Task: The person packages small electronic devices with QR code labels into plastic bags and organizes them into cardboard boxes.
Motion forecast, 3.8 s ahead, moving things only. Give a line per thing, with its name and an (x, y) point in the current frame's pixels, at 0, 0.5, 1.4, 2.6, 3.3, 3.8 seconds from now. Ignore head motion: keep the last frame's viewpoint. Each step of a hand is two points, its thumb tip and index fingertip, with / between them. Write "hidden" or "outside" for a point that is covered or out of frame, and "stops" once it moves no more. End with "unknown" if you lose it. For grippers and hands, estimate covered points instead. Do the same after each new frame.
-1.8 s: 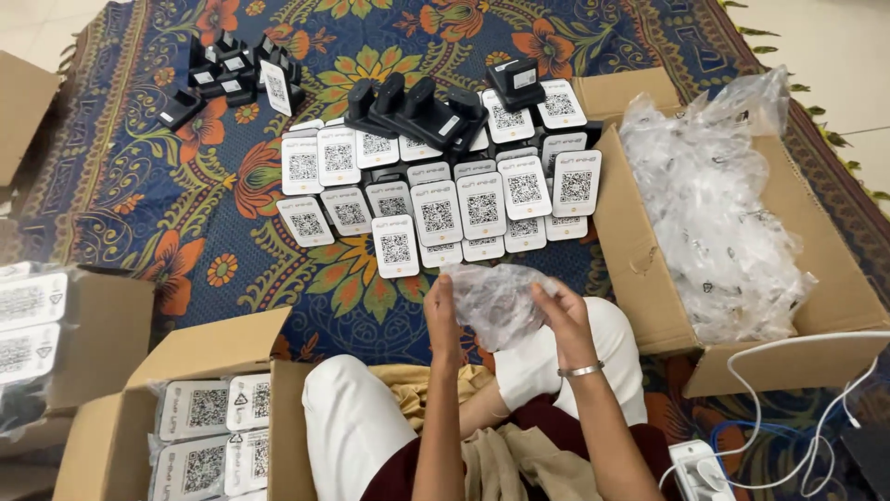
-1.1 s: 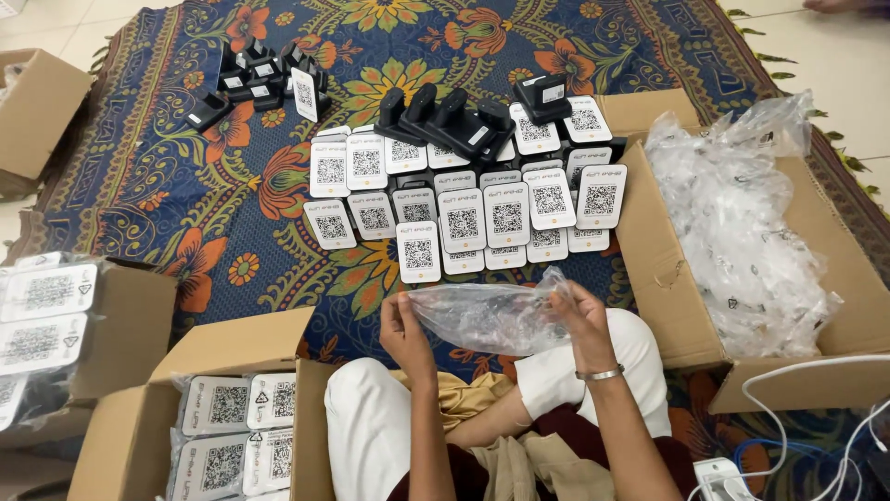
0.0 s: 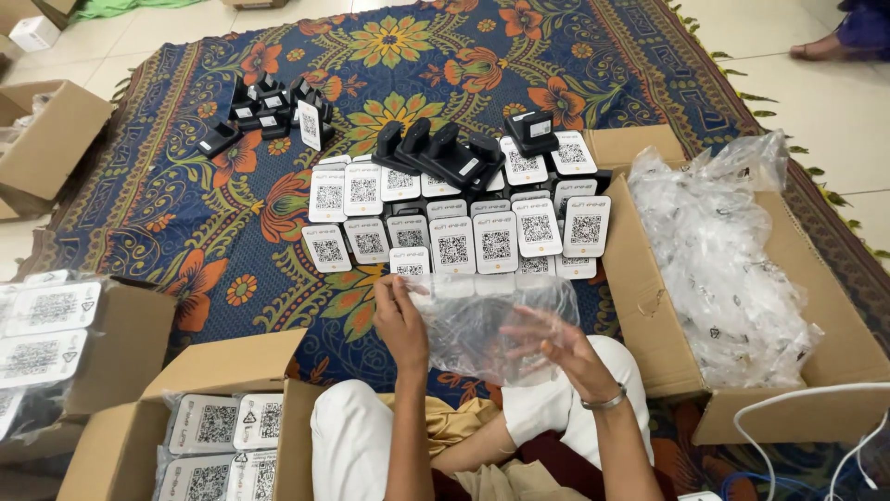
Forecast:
clear plastic bag: (498, 327) (517, 307) (501, 303) (459, 318) (460, 309) (489, 332)
black device with white QR face: (455, 157) (455, 157) (455, 157) (455, 157) (460, 132) (557, 307)
left hand: (397, 280)/(405, 285) (420, 266)/(418, 266) (550, 337)/(525, 301) (416, 306)/(417, 300) (419, 299)/(424, 291) (442, 314)/(442, 309)
right hand: (543, 346)/(522, 303) (579, 306)/(575, 266) (577, 312)/(539, 281) (454, 242)/(452, 229) (482, 157)/(486, 146) (602, 304)/(591, 304)

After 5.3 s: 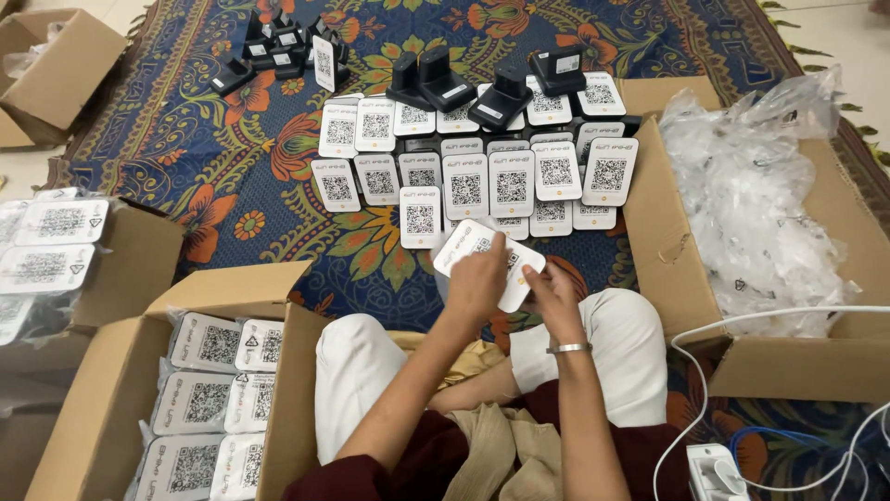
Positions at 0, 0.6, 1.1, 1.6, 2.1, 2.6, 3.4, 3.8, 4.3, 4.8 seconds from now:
clear plastic bag: (466, 278) (471, 264) (477, 337) (482, 316) (513, 272) (503, 272) (514, 284) (502, 287) (483, 288) (431, 287)
black device with white QR face: (488, 264) (472, 275) (477, 342) (475, 327) (508, 296) (501, 291) (508, 296) (505, 298) (483, 290) (434, 293)
left hand: (508, 251)/(498, 247) (536, 277)/(541, 257) (490, 268)/(479, 259) (459, 282)/(481, 278) (469, 231)/(472, 234) (477, 255)/(473, 252) (515, 237)/(505, 216) (523, 303)/(529, 263) (489, 285)/(470, 276) (412, 319)/(406, 308)
right hand: (528, 268)/(522, 265) (515, 294)/(511, 276) (488, 306)/(495, 305) (501, 322)/(513, 313) (555, 251)/(558, 234) (505, 275)/(502, 265) (511, 270)/(507, 265) (517, 276)/(510, 274) (533, 265)/(532, 265) (446, 320)/(442, 296)

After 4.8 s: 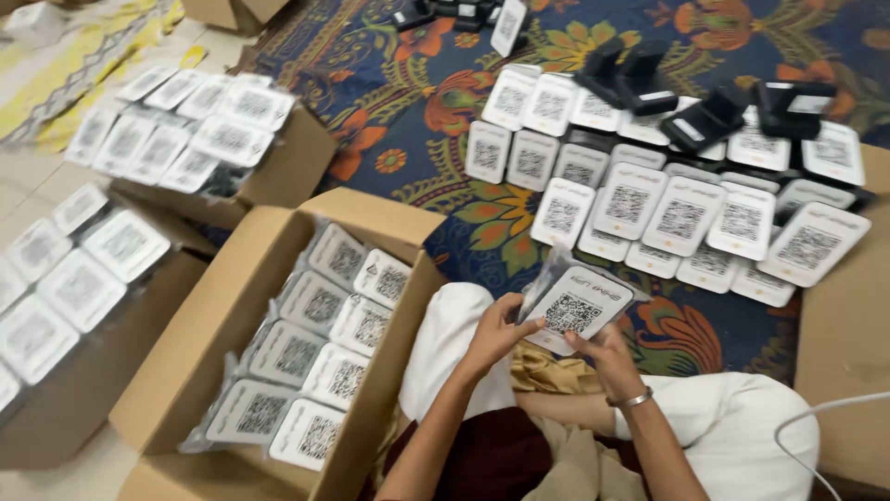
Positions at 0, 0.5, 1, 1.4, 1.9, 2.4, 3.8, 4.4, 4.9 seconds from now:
clear plastic bag: (576, 299) (318, 283) (369, 246) (362, 255) (415, 259) stops
black device with white QR face: (577, 306) (317, 285) (367, 245) (361, 254) (419, 260) stops
clear plastic bag: hidden hidden hidden hidden hidden hidden (876, 254) (754, 229) (667, 231)
left hand: (538, 320)/(532, 305) (339, 314)/(328, 299) (405, 287)/(397, 271) (377, 294)/(380, 291) (529, 252)/(518, 217) (866, 301)/(884, 269) (818, 219)/(819, 214) (703, 202)/(701, 189) (599, 200)/(592, 186)
right hand: (568, 334)/(569, 308) (347, 291)/(325, 248) (381, 268)/(388, 230) (371, 275)/(372, 238) (528, 272)/(534, 234) (837, 330)/(839, 330) (812, 321)/(831, 323) (879, 344)/(871, 342) (746, 284)/(749, 293)

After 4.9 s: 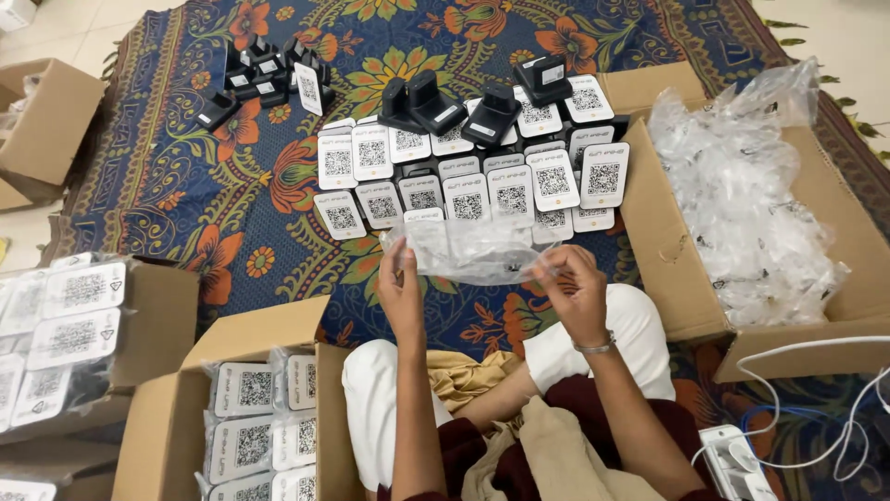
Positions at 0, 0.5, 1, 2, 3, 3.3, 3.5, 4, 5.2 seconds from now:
clear plastic bag: (470, 250) (517, 274) (559, 275) (557, 278) (569, 332) (541, 319) (506, 296) (506, 274) (465, 237)
left hand: (409, 252)/(402, 238) (453, 246)/(440, 227) (492, 262)/(491, 255) (453, 254)/(454, 247) (482, 269)/(480, 261) (460, 259)/(463, 264) (407, 247)/(411, 252) (423, 217)/(414, 215) (441, 233)/(442, 214)
right hand: (539, 265)/(547, 268) (551, 282)/(536, 273) (605, 272)/(573, 248) (627, 291)/(550, 270) (575, 298)/(523, 258) (543, 344)/(519, 268) (557, 346)/(533, 263) (571, 285)/(562, 246) (464, 155)/(442, 136)

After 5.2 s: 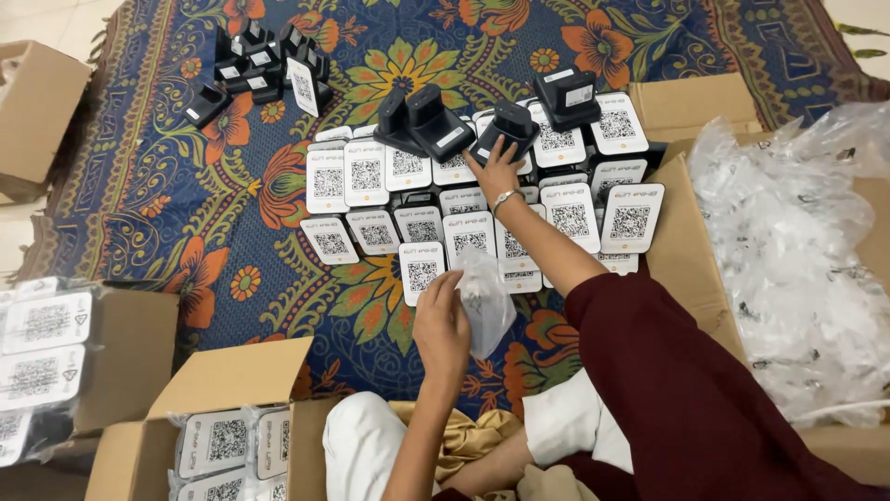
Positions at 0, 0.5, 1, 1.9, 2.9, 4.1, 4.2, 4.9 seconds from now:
clear plastic bag: (484, 303) (478, 308) (497, 358) (468, 371) (476, 372) (504, 343) (495, 340) (500, 362)
black device with white QR face: (505, 134) (547, 119) (601, 370) (494, 407) (469, 411) (490, 384) (485, 378) (501, 380)
left hand: (455, 297)/(457, 273) (447, 303)/(449, 275) (461, 345)/(471, 309) (505, 366)/(515, 322) (462, 353)/(464, 315) (458, 328)/(464, 298) (472, 324)/(477, 300) (505, 369)/(507, 337)
right hand: (488, 170)/(464, 147) (541, 158)/(522, 121) (658, 323)/(632, 290) (532, 368)/(534, 341) (476, 338)/(479, 333) (526, 349)/(548, 314) (521, 352)/(530, 326) (506, 325)/(501, 320)

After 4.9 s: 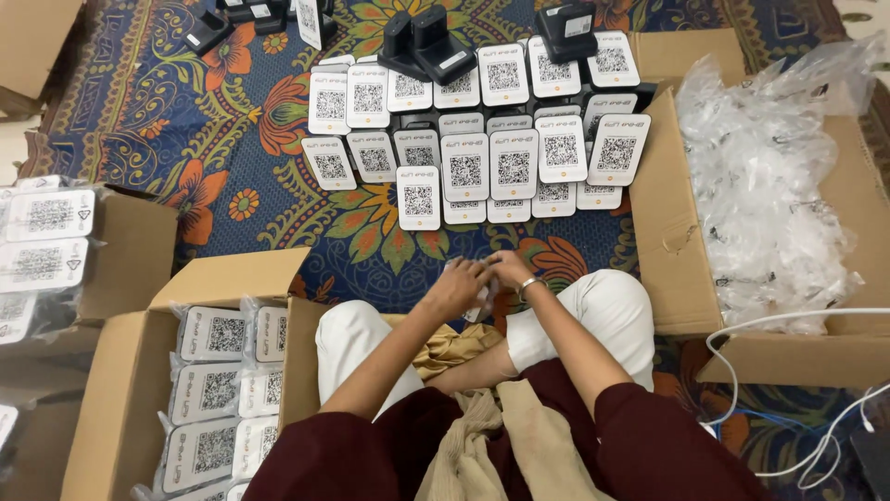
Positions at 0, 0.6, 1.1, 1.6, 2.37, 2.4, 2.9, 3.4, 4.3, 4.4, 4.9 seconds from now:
clear plastic bag: (480, 295) (512, 262) (311, 347) (271, 387) (253, 388) (259, 385) hidden hidden hidden hidden hidden
black device with white QR face: (478, 301) (510, 264) (313, 351) (272, 388) (253, 388) (259, 385) hidden hidden hidden hidden hidden
clear plastic bag: hidden hidden hidden hidden hidden hidden hidden hidden (580, 223) (584, 230) (613, 253)
left hand: (484, 295)/(487, 265) (476, 249)/(477, 250) (319, 392)/(290, 364) (302, 400)/(283, 385) (286, 344)/(244, 329) (286, 327)/(246, 310) (625, 244)/(630, 191) (737, 265)/(756, 216) (558, 209)/(557, 202) (558, 209)/(559, 208) (548, 218)/(551, 225)
right hand: (488, 267)/(483, 263) (512, 285)/(508, 285) (321, 358)/(323, 340) (273, 414)/(245, 374) (318, 379)/(280, 346) (324, 373)/(287, 334) (678, 211)/(708, 181) (737, 251)/(754, 234) (652, 253)/(669, 227) (654, 252)/(688, 216) (674, 252)/(661, 256)

